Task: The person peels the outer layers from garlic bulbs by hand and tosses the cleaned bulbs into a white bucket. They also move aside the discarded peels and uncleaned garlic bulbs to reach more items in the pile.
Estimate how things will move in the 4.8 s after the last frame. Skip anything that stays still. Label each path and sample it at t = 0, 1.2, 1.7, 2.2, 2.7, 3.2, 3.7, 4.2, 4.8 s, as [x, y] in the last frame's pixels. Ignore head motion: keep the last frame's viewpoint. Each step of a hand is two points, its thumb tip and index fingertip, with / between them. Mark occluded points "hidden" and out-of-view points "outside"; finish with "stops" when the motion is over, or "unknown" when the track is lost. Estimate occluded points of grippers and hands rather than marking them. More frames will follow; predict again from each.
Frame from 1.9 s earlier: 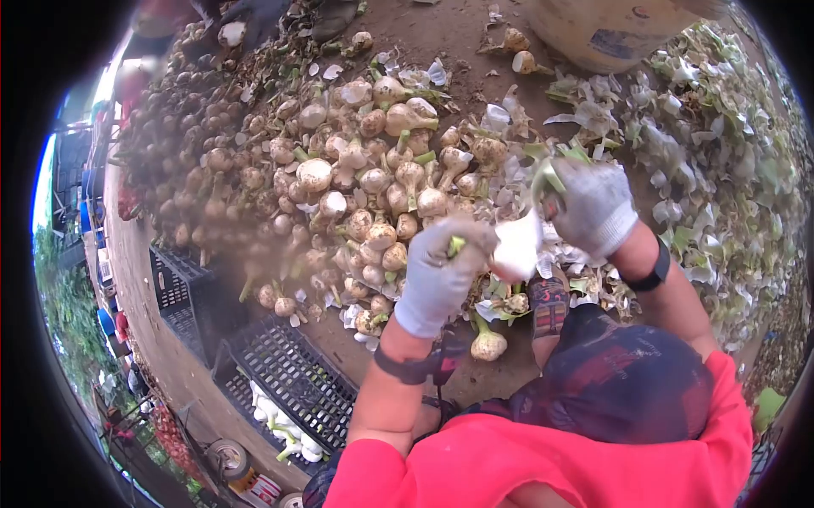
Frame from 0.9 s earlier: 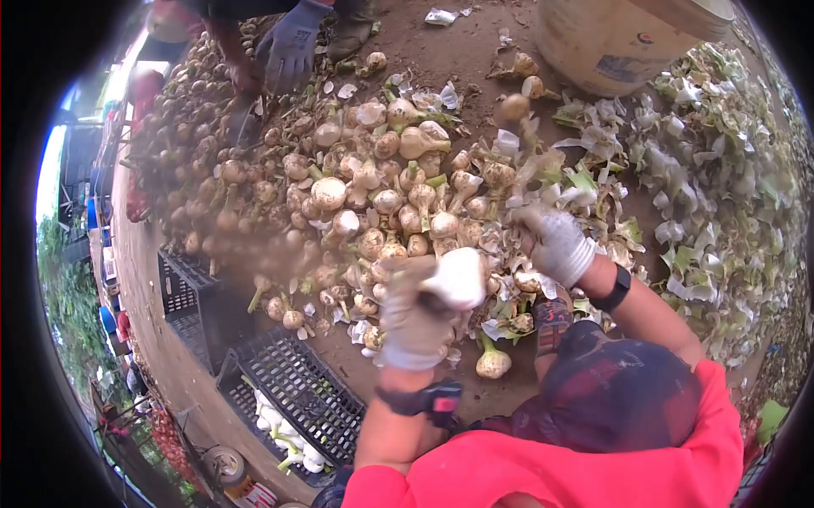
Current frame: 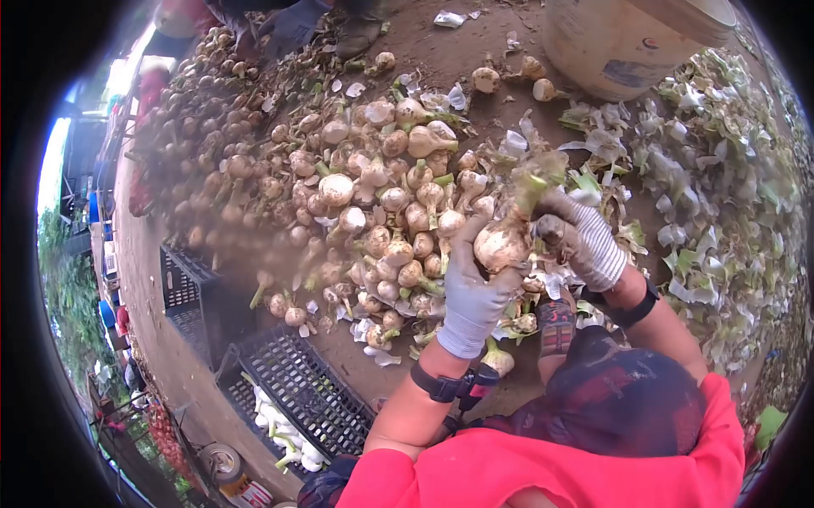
large round garlic bulb: [500, 245] [507, 238] [475, 257] [504, 237] [426, 279] [254, 426] hidden hidden hidden
garlic bulb with long green stem: hidden hidden hidden hidden [478, 267] [478, 267] [478, 267] [485, 266] [507, 280]
left hand: [520, 270]/[487, 222] [493, 246]/[489, 230] [399, 276]/[431, 237] [494, 274]/[501, 270] [378, 313]/[385, 303] [248, 427]/[245, 423] [551, 325]/[536, 305] [491, 286]/[476, 250] [501, 291]/[499, 264]
right hand: [534, 226]/[520, 212] [524, 281]/[513, 275] [552, 323]/[548, 314] [541, 239]/[532, 211] [575, 253]/[553, 232] [556, 248]/[557, 215] [530, 307]/[519, 260] [530, 246]/[517, 252] [517, 256]/[520, 276]

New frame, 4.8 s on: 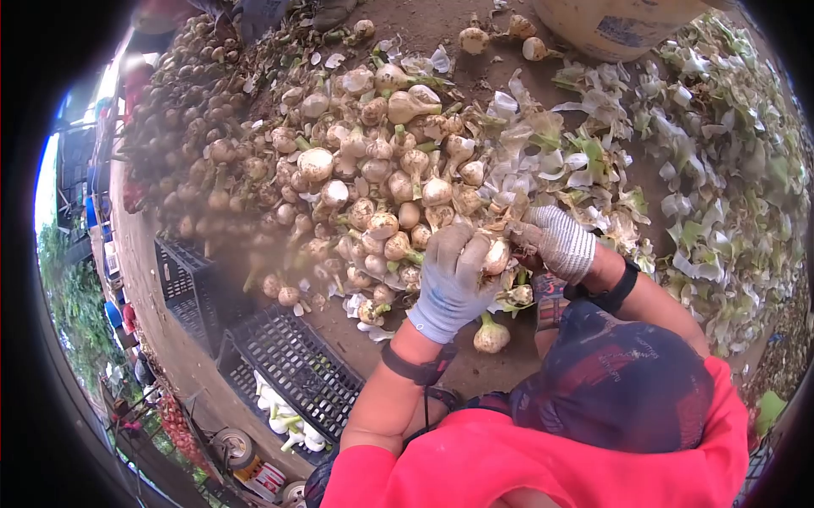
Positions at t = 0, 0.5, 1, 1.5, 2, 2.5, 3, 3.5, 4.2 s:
garlic bulb with long green stem: [491, 254] [496, 229] [505, 281] [431, 239] [409, 228] [240, 337] [241, 369] stops
small garlic bulb with green stem: hidden hidden hidden hidden hidden [486, 230] [488, 227] [489, 252] [486, 272]
left hand: [489, 265]/[482, 236] [466, 225]/[494, 232] [494, 255]/[501, 247] [389, 213]/[426, 208] [390, 222]/[411, 208] [233, 344]/[241, 338] [509, 249]/[478, 215] [494, 264]/[480, 220] [484, 249]/[472, 241]
right hand: [505, 227]/[510, 248] [529, 234]/[511, 233] [512, 251]/[509, 245] [580, 233]/[558, 192] [535, 326]/[529, 328] [533, 212]/[524, 172] [524, 211]/[521, 213] [496, 230]/[507, 246] [509, 267]/[497, 264]

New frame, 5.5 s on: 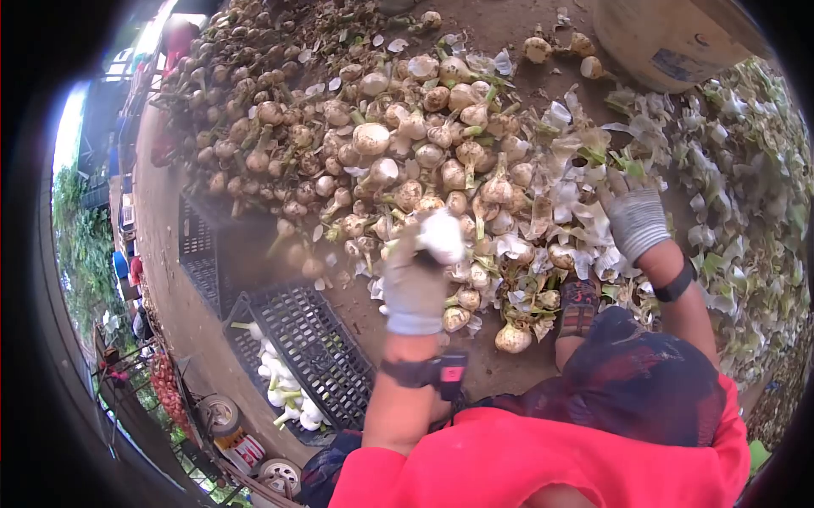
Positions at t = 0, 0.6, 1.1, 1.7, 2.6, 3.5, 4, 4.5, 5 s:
garlic bulb with pale stem: [496, 190] [496, 190] [496, 181] [542, 224] [539, 238] [470, 178] hidden hidden hidden
small garlic bulb with thin stem: hidden hidden hidden hidden hidden hidden hidden [557, 222] [554, 201]
left hand: [402, 234]/[421, 217] [512, 309]/[496, 256] [514, 211]/[492, 176] [540, 244]/[537, 182] [531, 231]/[534, 214] [432, 173]/[460, 164] unknown
right hand: [610, 231]/[606, 198] [560, 265]/[566, 222] [560, 204]/[549, 204] [557, 214]/[553, 223] [566, 241]/[548, 239] [667, 275]/[665, 254] [695, 246]/[730, 211] [564, 246]/[561, 200] [596, 172]/[570, 157]

